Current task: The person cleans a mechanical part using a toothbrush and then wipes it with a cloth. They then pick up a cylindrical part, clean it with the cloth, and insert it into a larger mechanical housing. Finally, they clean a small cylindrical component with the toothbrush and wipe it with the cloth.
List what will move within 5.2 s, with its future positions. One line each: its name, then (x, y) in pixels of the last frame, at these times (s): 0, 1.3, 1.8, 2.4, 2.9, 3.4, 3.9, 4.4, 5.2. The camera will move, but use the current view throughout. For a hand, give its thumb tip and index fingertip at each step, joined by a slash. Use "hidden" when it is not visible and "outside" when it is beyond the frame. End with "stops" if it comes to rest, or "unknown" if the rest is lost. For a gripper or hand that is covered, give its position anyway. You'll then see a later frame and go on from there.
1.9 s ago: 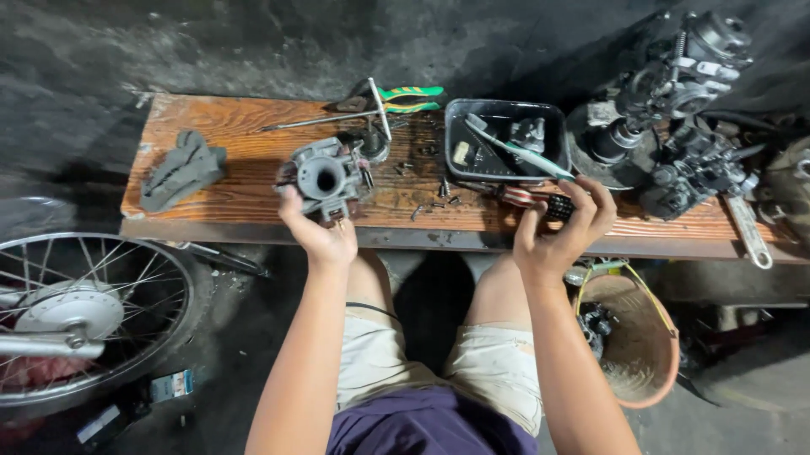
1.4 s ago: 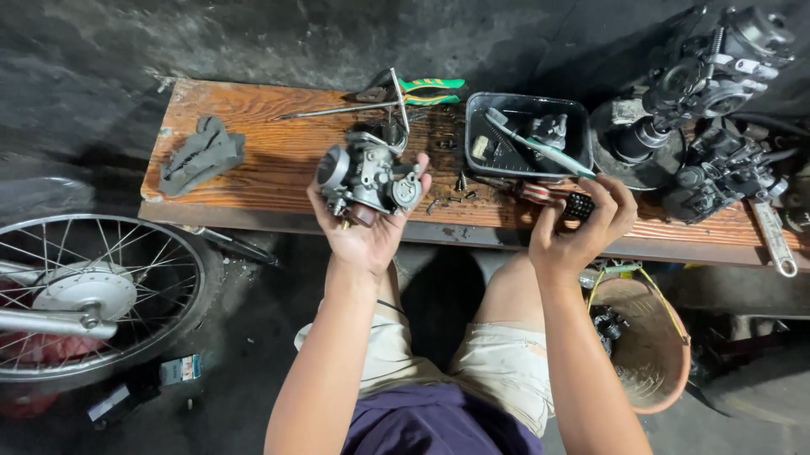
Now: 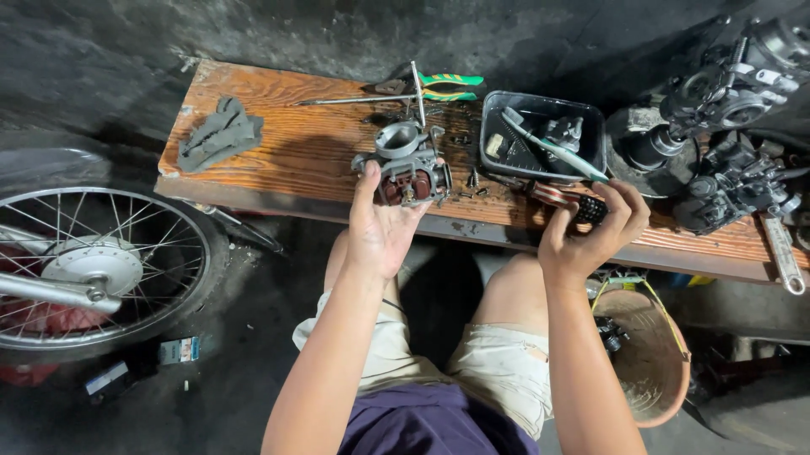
silver carburetor body: (405, 164) (358, 147) (362, 150) (365, 153) (368, 153) (391, 139) stops
green and white toothbrush: (554, 147) (554, 147) (554, 147) (554, 147) (554, 147) (554, 147) (554, 147) (567, 143) (598, 128)
cylindrical slide with black diaphragm: (409, 125) (409, 125) (409, 125) (409, 125) (409, 125) (409, 125) (420, 118) (499, 94) (553, 102)
left hand: (374, 157)/(390, 149) (389, 164)/(333, 136) (390, 171)/(343, 133) (397, 178)/(343, 129) (396, 175)/(357, 137) (399, 123)/(382, 88) (418, 84)/(418, 97) (470, 61)/(479, 58) (558, 114)/(546, 92)
right hand: (575, 200)/(593, 186) (574, 199)/(593, 187) (576, 199)/(594, 187) (578, 199)/(595, 187) (579, 199)/(597, 186) (581, 197)/(601, 182) (580, 198)/(602, 180) (605, 169)/(614, 150) (620, 154)/(623, 147)

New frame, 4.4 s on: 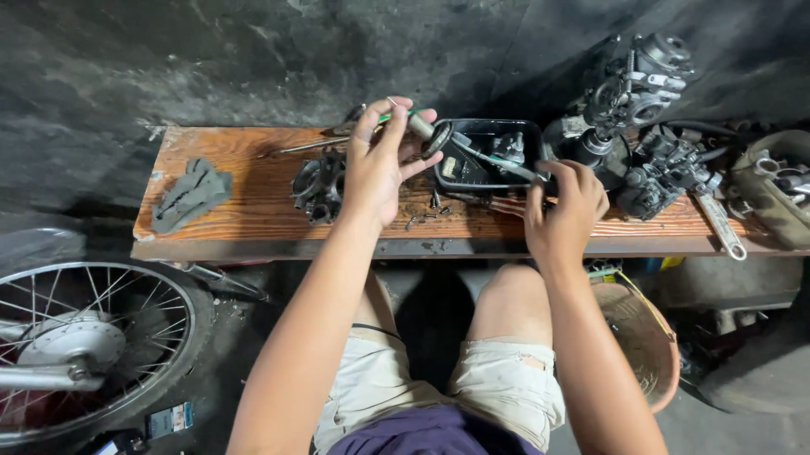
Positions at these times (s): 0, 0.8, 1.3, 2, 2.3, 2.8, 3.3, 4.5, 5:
green and white toothbrush: (502, 164) (525, 148) (498, 169) (489, 173) (493, 173) stops
cylindrical slide with black diaphragm: (428, 133) (479, 132) (471, 131) (477, 133) (478, 128) (478, 131) (474, 130) stops
left hand: (398, 109)/(406, 105) (486, 142)/(472, 125) (474, 144)/(459, 135) (468, 150)/(466, 119) (467, 144)/(464, 121) (474, 151)/(471, 128) (473, 145)/(463, 130) (477, 152)/(467, 129) (471, 148)/(467, 128)
right hand: (536, 183)/(539, 166) (544, 168)/(546, 163) (510, 200)/(509, 182) stops

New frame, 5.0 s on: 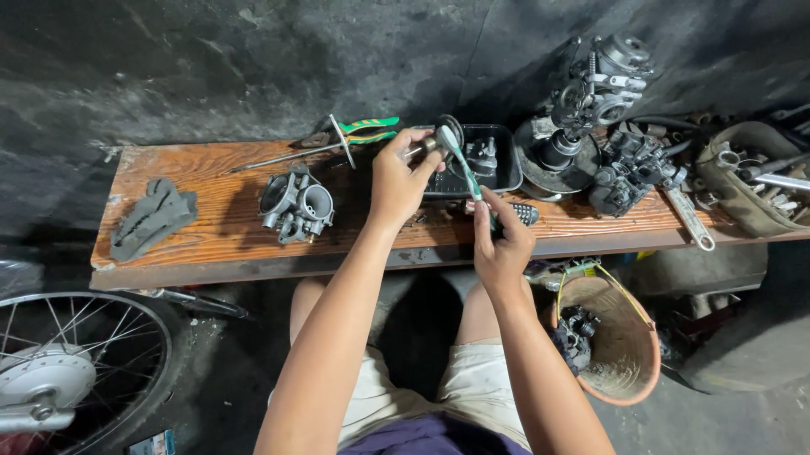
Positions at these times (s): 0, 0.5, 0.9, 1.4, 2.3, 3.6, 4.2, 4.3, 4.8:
green and white toothbrush: (468, 176) (469, 175) (471, 179) (468, 178) (472, 179) (473, 179) (475, 177) (475, 177) (489, 171)
cylindrical slide with black diaphragm: (438, 139) (443, 138) (447, 135) (442, 132) (441, 135) (455, 144) (455, 139) (456, 140) (417, 124)
left hand: (441, 154)/(437, 134) (452, 152)/(437, 151) (444, 147)/(444, 145) (430, 133)/(437, 138) (445, 149)/(440, 129) (449, 162)/(451, 148) (449, 154)/(447, 135) (451, 156)/(447, 137) (428, 136)/(413, 128)
right hand: (478, 203)/(476, 189) (480, 201)/(478, 188) (474, 204)/(480, 190) (476, 201)/(477, 188) (476, 199)/(480, 187) (475, 200)/(481, 188) (476, 199)/(482, 185) (476, 198)/(481, 185) (503, 202)/(502, 194)

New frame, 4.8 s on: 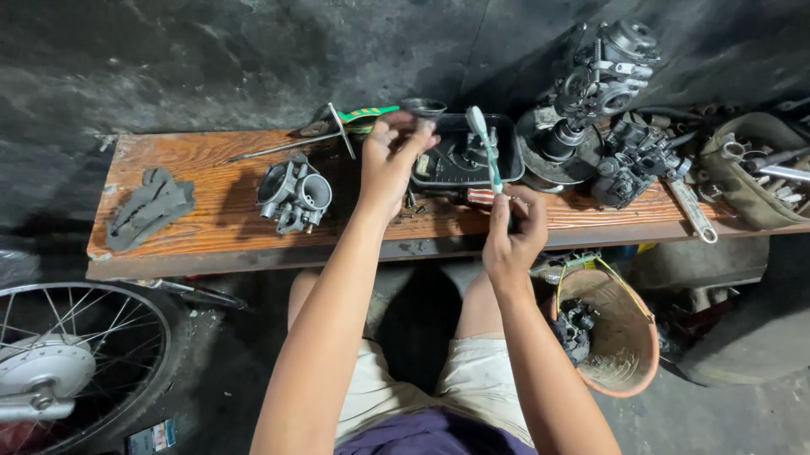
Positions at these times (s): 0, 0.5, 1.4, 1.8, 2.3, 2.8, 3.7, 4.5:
green and white toothbrush: (491, 164) (470, 171) (474, 176) (496, 178) (484, 154) (477, 184) (499, 172) (463, 156)
cylindrical slide with black diaphragm: (418, 116) (446, 128) (452, 126) (451, 129) (459, 131) (456, 124) (450, 131) (462, 140)
left hand: (429, 129)/(414, 121) (458, 143)/(448, 116) (458, 145)/(451, 132) (454, 148)/(450, 128) (458, 150)/(453, 130) (456, 151)/(450, 134) (453, 145)/(448, 124) (457, 161)/(453, 141)
right hand: (505, 196)/(504, 189) (479, 186)/(481, 174) (489, 205)/(484, 185) (513, 211)/(508, 193) (504, 177)/(495, 160) (491, 212)/(485, 191) (517, 202)/(508, 184) (482, 186)/(474, 168)

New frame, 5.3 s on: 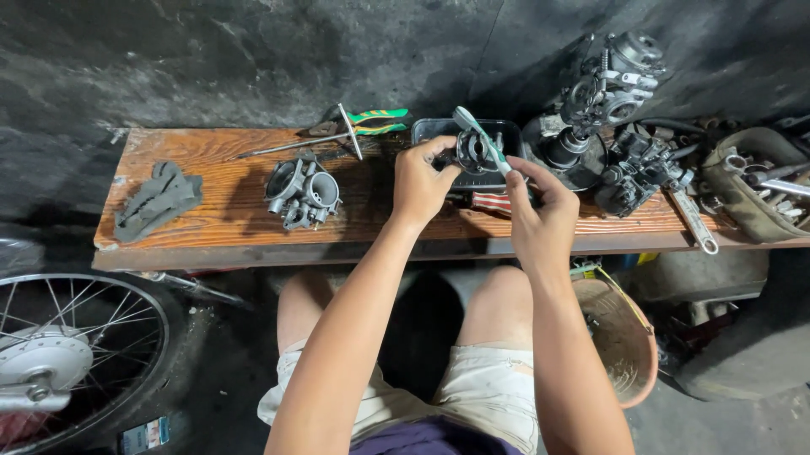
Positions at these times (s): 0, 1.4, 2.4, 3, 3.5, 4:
green and white toothbrush: (495, 154) (499, 177) (524, 173) (539, 164) (495, 168) (481, 169)
cylindrical slide with black diaphragm: (468, 150) (457, 139) (470, 139) (453, 119) (461, 128) (467, 137)
left hand: (462, 167)/(464, 146) (457, 159)/(459, 137) (447, 138)/(474, 127) (447, 132)/(452, 109) (462, 138)/(459, 119) (448, 150)/(470, 129)
right hand: (514, 176)/(506, 162) (517, 210)/(512, 190) (550, 185)/(535, 182) (564, 184)/(553, 174) (494, 185)/(492, 163) (473, 146)/(481, 131)

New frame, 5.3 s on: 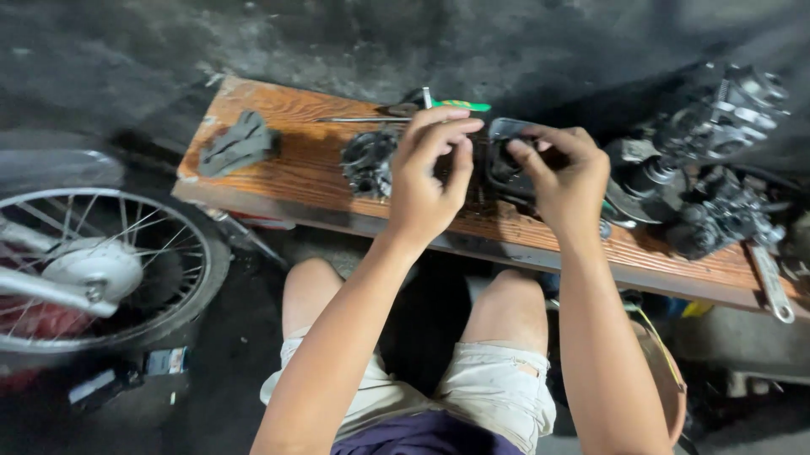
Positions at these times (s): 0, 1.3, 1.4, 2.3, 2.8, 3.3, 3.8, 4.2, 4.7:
cylindrical slide with black diaphragm: (516, 154) (466, 207) (485, 209) (531, 210) (538, 204) (535, 120) (534, 97) (528, 102) (533, 157)
gray cloth: (237, 144) (431, 179) (448, 179) (510, 220) (552, 220) (549, 149) (541, 129) (544, 137) (547, 159)
left hand: (465, 138)/(485, 123) (446, 178)/(425, 178) (464, 173)/(440, 171) (516, 194)/(521, 206) (523, 208)/(523, 203) (523, 114)/(524, 124) (516, 99)/(530, 96) (513, 100)/(526, 105) (526, 156)/(528, 159)
right hand: (516, 147)/(524, 136) (458, 219)/(472, 202) (480, 222)/(491, 209) (529, 241)/(541, 208) (549, 206)/(558, 177) (578, 113)/(559, 139) (568, 101)/(547, 128) (594, 93)/(566, 121) (572, 152)/(563, 131)

